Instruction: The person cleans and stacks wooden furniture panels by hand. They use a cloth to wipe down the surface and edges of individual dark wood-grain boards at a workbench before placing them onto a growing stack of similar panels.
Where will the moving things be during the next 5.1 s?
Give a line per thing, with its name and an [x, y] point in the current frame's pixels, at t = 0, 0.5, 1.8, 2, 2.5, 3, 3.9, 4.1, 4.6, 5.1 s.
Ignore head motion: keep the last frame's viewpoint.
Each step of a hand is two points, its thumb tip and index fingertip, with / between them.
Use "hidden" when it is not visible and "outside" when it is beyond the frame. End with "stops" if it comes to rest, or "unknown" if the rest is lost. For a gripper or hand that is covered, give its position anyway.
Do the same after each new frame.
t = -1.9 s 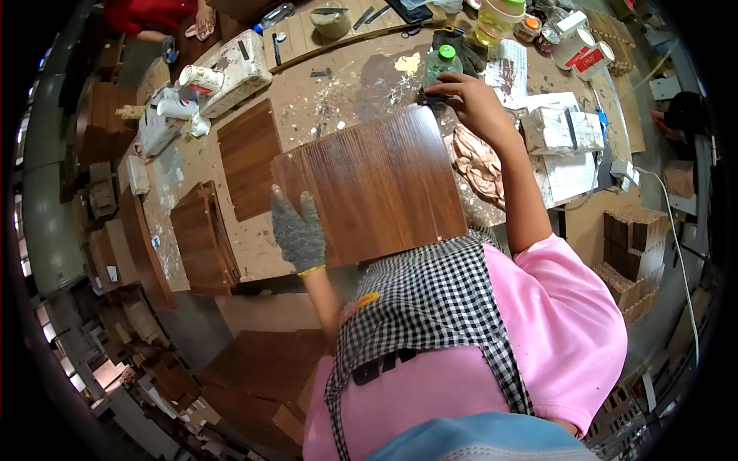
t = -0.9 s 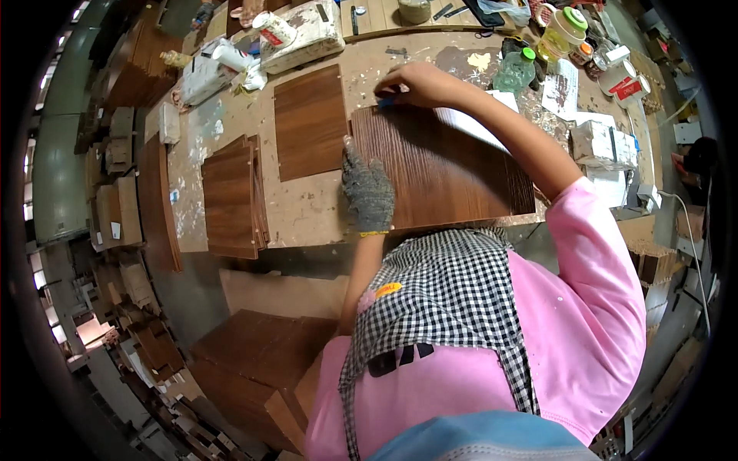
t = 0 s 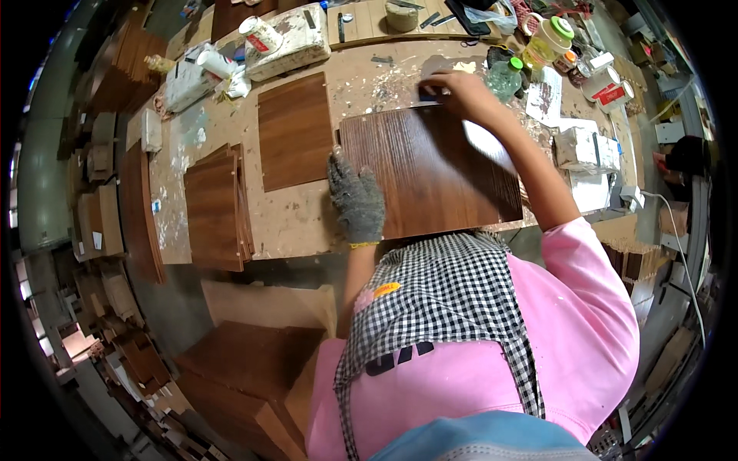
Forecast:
dark wood-grain panel: [429, 171] [426, 172] [422, 168] [419, 168] [423, 168] [404, 163] [431, 176] stops
stained peach cloth: [531, 165] [531, 165] [413, 77] [455, 163] [508, 132] [489, 121] [552, 214] [570, 156] [359, 164] [416, 170]
small blue and brown sanding block: [428, 96] [533, 96] [527, 106] stops
left hand: [363, 170]/[335, 151] [356, 178]/[329, 158] [368, 181]/[336, 164] [378, 194]/[336, 169] [368, 194]/[329, 173] [332, 170]/[318, 169] [350, 225]/[370, 209] [348, 212]/[336, 190] [364, 208]/[349, 187] [377, 147]/[355, 120]
right hand: [439, 96]/[423, 86] [536, 98]/[536, 91] [423, 90]/[430, 86] [477, 181]/[471, 163] [510, 125]/[509, 115] [490, 135]/[498, 106] [559, 206]/[554, 183] [568, 160]/[587, 119] [377, 182]/[370, 150] [427, 192]/[436, 170]

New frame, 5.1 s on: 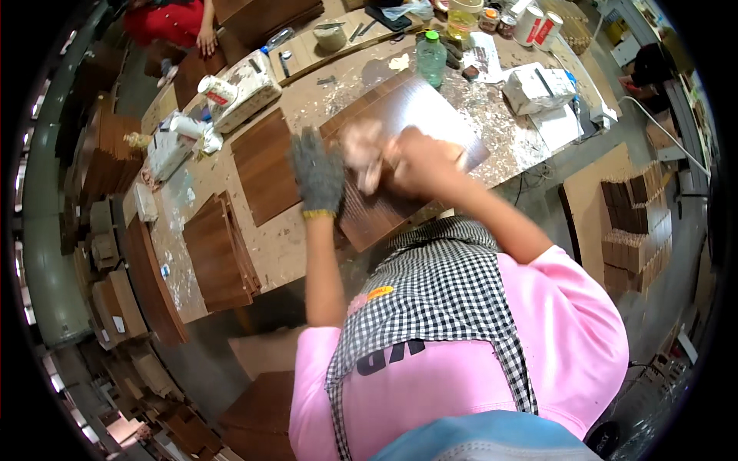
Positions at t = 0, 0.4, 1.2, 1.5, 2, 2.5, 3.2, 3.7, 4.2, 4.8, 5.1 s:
stained peach cloth: [375, 156] [506, 130] [413, 118] [352, 208] [502, 138] stops
thin dark scraper blade: [545, 84] [545, 84] [545, 84] [545, 84] [545, 84] [534, 74] [358, 138] [351, 151] [351, 214] [349, 213] [350, 220]
left hand: [336, 147]/[312, 129] [336, 135]/[318, 124] [320, 133]/[319, 127] [311, 137]/[312, 130] [305, 132]/[305, 130] [307, 206]/[305, 197] unknown
right hand: [392, 173]/[395, 152] [514, 122]/[511, 127] [429, 117]/[411, 102] [363, 228]/[331, 213] [514, 115]/[513, 109] [534, 78]/[540, 72] [383, 144]/[375, 133] [377, 144]/[367, 135] [387, 200]/[372, 197] [388, 200]/[373, 198] [390, 210]/[373, 206]

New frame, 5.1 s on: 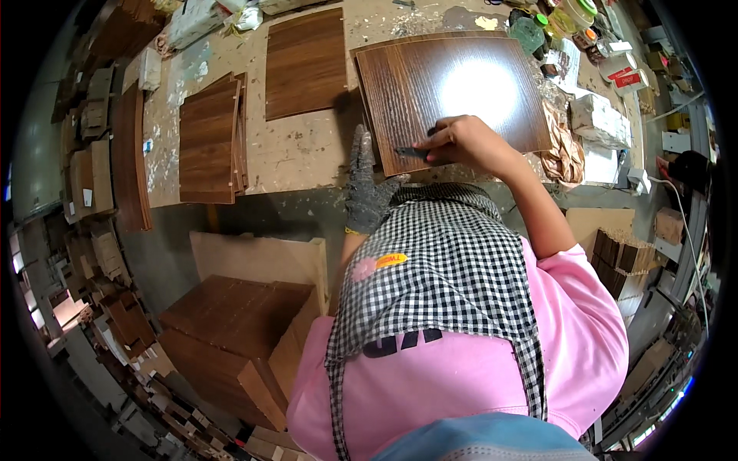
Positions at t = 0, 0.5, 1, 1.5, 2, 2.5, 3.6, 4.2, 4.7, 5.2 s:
stained peach cloth: [563, 146] [563, 146] [563, 146] [563, 146] [563, 146] [553, 86] [520, 182] [566, 161] stops
small blue and brown sanding block: [549, 70] [549, 70] [549, 70] [549, 70] [549, 70] [549, 70] [549, 70] [545, 70] [563, 79] [536, 60]
thin dark scraper blade: [411, 152] [408, 157] [416, 104] [605, 107] stops
left hand: [407, 174]/[367, 132] [403, 175]/[362, 132] [357, 174]/[336, 146] [364, 164]/[351, 147] [349, 154]/[341, 142] [393, 176]/[353, 134] [470, 44]/[445, 29] [471, 44]/[447, 36] [459, 46]/[436, 39] [463, 45]/[442, 41]
right hand: [436, 158]/[419, 146] [431, 160]/[415, 151] [436, 106]/[424, 94] [553, 79]/[553, 69] [565, 115]/[569, 109] [565, 65]/[563, 55] [532, 153]/[531, 142] [538, 69]/[538, 66] [553, 90]/[550, 72] [522, 69]/[519, 51]

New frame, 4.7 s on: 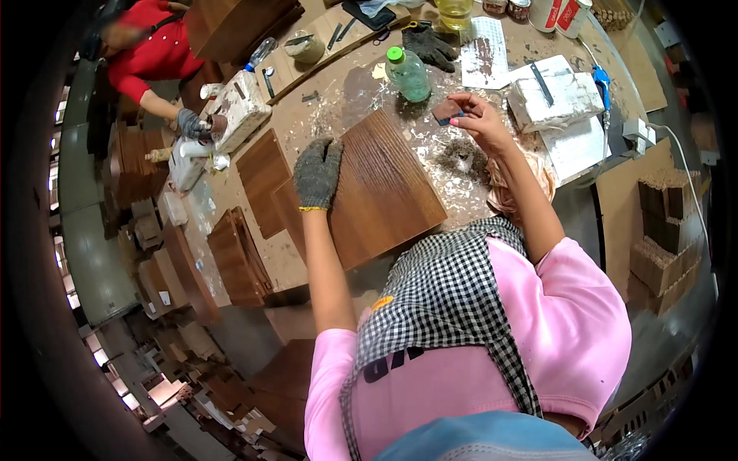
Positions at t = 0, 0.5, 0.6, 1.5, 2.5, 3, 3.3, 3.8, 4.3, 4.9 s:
dark wood-grain panel: [363, 190] [363, 193] [363, 192] [371, 194] [372, 201] [378, 197] [371, 193] [367, 195] [363, 197] [354, 197]
small blue and brown sanding block: [447, 112] [392, 127] [379, 101] [456, 230] [340, 280] [307, 297] [306, 292] hidden hidden [379, 90]
left hand: [339, 144]/[327, 141] [340, 143]/[330, 142] [341, 141]/[331, 140] [344, 152]/[327, 133] [319, 188]/[294, 170] [320, 187]/[299, 168] [312, 186]/[284, 169] unknown
right hand: [453, 123]/[447, 98] [399, 132]/[387, 116] [387, 105]/[373, 89] [464, 239]/[461, 218] [360, 282]/[351, 272] [324, 299]/[314, 293] [325, 293]/[312, 286] [276, 194]/[272, 185] [286, 183]/[280, 175] [385, 91]/[388, 79]

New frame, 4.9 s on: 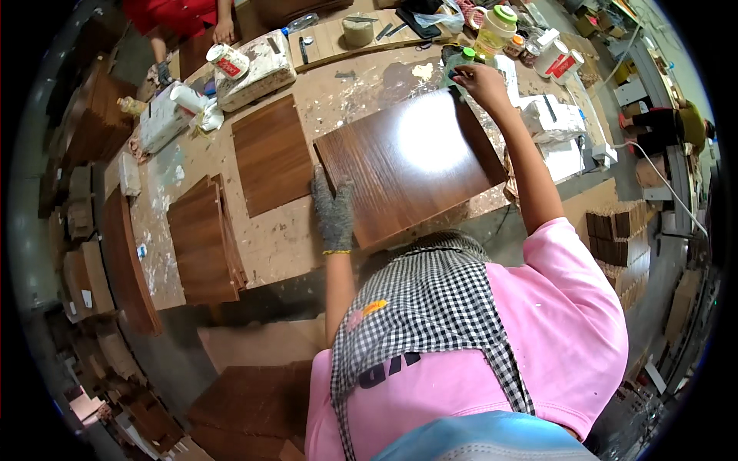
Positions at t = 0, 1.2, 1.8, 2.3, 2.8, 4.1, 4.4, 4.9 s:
stained peach cloth: [511, 179] [511, 179] [511, 179] [511, 179] [527, 179] [486, 114] [511, 194] [452, 202]
small blue and brown sanding block: [457, 75] [320, 141] [358, 243] [498, 76] [501, 94] stops
left hand: [347, 179]/[319, 167] [387, 237]/[344, 213] [374, 247]/[344, 220] [331, 265]/[304, 248] [343, 213]/[318, 191] [443, 108]/[413, 92] [436, 110]/[406, 95] [443, 110]/[413, 94]
right hand: [455, 79]/[456, 72] [328, 142]/[319, 134] [378, 254]/[359, 243] [491, 76]/[498, 71] [510, 149]/[515, 135] [455, 94]/[449, 83] [495, 192]/[485, 181] [435, 220]/[427, 207]

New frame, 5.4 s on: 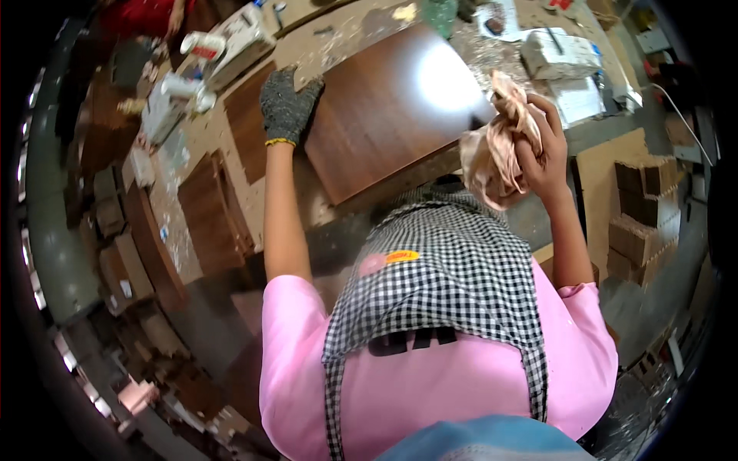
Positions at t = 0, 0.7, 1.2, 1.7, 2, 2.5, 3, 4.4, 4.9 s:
dark wood-grain panel: [392, 112] [395, 110] [382, 119] [379, 115] [374, 114] [383, 114] [373, 112] [389, 106] [398, 107]
stained peach cloth: [499, 144] [350, 223] [374, 75] [258, 137] [305, 162] [291, 112] [312, 157] [465, 79] [416, 7]
left hand: [322, 79]/[300, 69] [312, 88]/[299, 82] [357, 154]/[307, 137] [353, 160]/[314, 153] [360, 176]/[329, 159] [378, 187]/[333, 167] [339, 188]/[321, 164] [359, 66]/[335, 57] [342, 60]/[335, 56]
right hand: [523, 139]/[517, 106] [355, 244]/[336, 240] [357, 46]/[367, 44] [248, 130]/[243, 121] [310, 171]/[303, 159] [289, 99]/[287, 84] [334, 130]/[328, 126] [474, 94]/[471, 88] [407, 6]/[411, 1]

